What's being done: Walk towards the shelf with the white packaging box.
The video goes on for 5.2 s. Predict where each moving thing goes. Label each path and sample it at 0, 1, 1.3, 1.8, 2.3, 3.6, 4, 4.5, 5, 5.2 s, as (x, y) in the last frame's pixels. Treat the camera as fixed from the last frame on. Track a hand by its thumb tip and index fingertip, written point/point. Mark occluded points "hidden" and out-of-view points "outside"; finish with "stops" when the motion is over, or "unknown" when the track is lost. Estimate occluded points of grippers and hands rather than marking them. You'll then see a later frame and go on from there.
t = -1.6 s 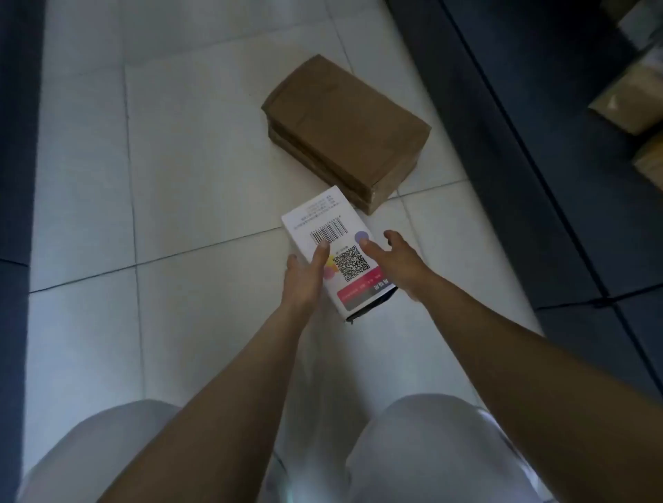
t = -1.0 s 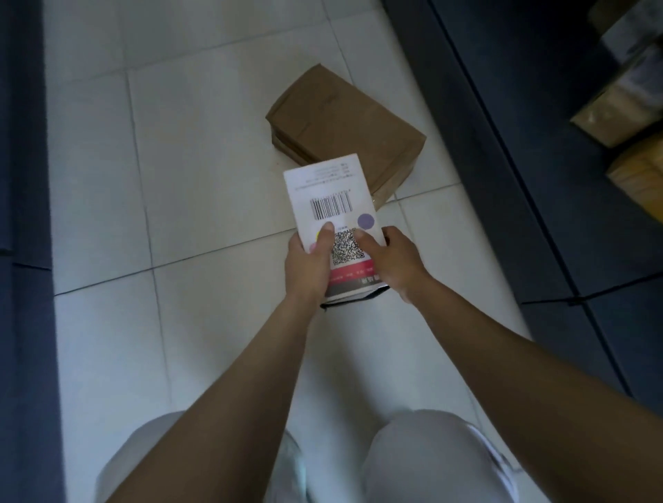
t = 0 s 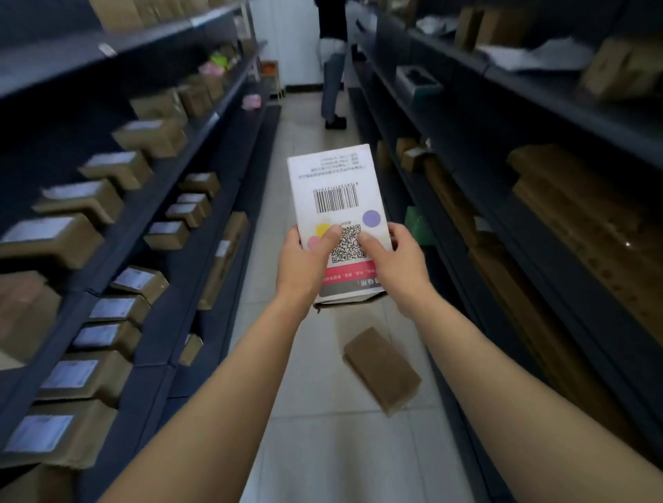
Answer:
white and pink packaging box: (339, 223) (325, 150) (338, 194) (339, 223) (345, 198) (338, 216) (337, 230) (345, 229) (335, 223) (316, 193)
left hand: (337, 228)/(323, 224) (324, 141)/(291, 148) (317, 155)/(275, 169) (335, 157)/(325, 207) (302, 174)/(315, 185) (288, 194)/(278, 190) (308, 182)/(302, 191) (316, 168)/(334, 209) (298, 201)/(320, 222) (286, 203)/(310, 204)
right hand: (360, 232)/(371, 228) (371, 132)/(350, 155) (372, 141)/(350, 198) (357, 195)/(361, 215) (378, 172)/(367, 198) (374, 167)/(347, 208) (360, 192)/(369, 218) (370, 206)/(368, 215) (353, 201)/(357, 195) (330, 188)/(336, 162)

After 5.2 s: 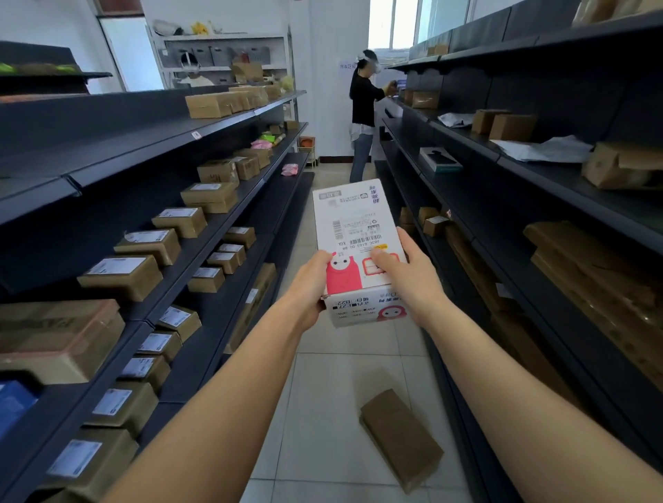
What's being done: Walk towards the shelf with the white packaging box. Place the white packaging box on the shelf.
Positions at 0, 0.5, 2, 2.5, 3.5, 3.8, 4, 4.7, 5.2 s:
white and pink packaging box: (358, 252) (325, 198) (287, 133) (344, 133) (350, 117) (315, 111) (290, 104) (201, 62) (172, 93)
left hand: (334, 258)/(353, 260) (297, 222)/(303, 217) (262, 145)/(270, 147) (324, 142)/(330, 146) (337, 125)/(341, 127) (305, 117)/(305, 119) (280, 110)/(281, 113) (202, 72)/(192, 72) (165, 75)/(146, 88)
right hand: (370, 249)/(376, 230) (345, 222)/(359, 197) (318, 145)/(313, 138) (367, 145)/(367, 141) (367, 125)/(367, 123) (331, 119)/(328, 116) (308, 113)/(303, 109) (219, 73)/(206, 68) (182, 73)/(166, 81)

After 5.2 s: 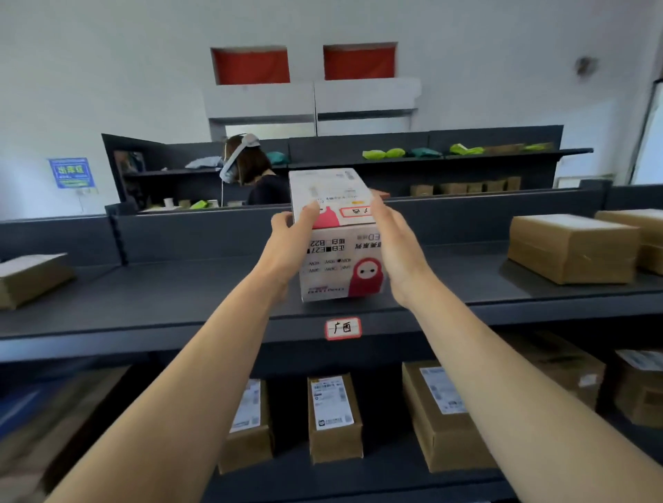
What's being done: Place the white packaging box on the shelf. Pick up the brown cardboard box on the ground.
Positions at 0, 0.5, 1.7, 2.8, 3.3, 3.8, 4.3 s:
white and pink packaging box: (338, 234) (339, 256) hidden hidden hidden hidden hidden
right hand: (369, 198)/(363, 207) (376, 213)/(363, 221) unknown

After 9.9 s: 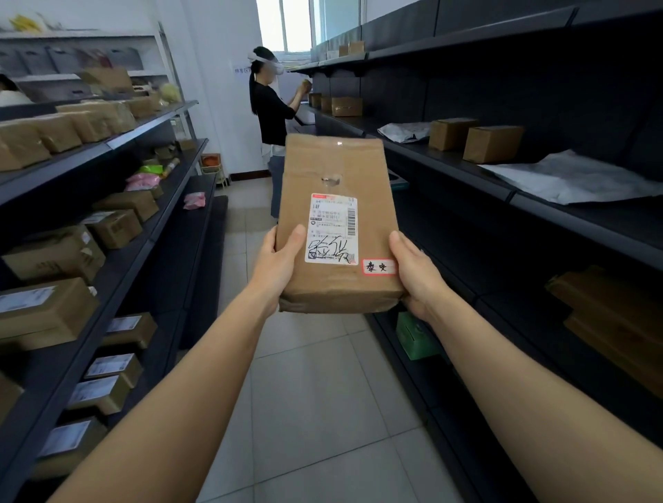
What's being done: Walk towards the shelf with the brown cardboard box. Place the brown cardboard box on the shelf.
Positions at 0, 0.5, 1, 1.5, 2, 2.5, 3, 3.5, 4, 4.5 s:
brown cardboard box: (338, 224) (326, 169) (297, 152) (281, 161) (317, 170) (340, 181) (402, 206) (436, 214) (448, 221) (448, 230)
left hand: (299, 223)/(286, 223) (290, 213)/(270, 195) (260, 200)/(247, 186) (249, 201)/(235, 191) (289, 190)/(282, 187) (314, 183)/(314, 187) (381, 197)/(381, 203) (424, 197)/(421, 205) (443, 202)/(442, 209) (443, 212)/(443, 219)
right hand: (389, 231)/(382, 229) (388, 213)/(391, 200) (370, 195)/(362, 184) (342, 194)/(341, 186) (356, 188)/(359, 186) (366, 190)/(371, 193) (423, 207)/(430, 214) (455, 211)/(470, 221) (469, 217)/(482, 229) (468, 230)/(478, 241)

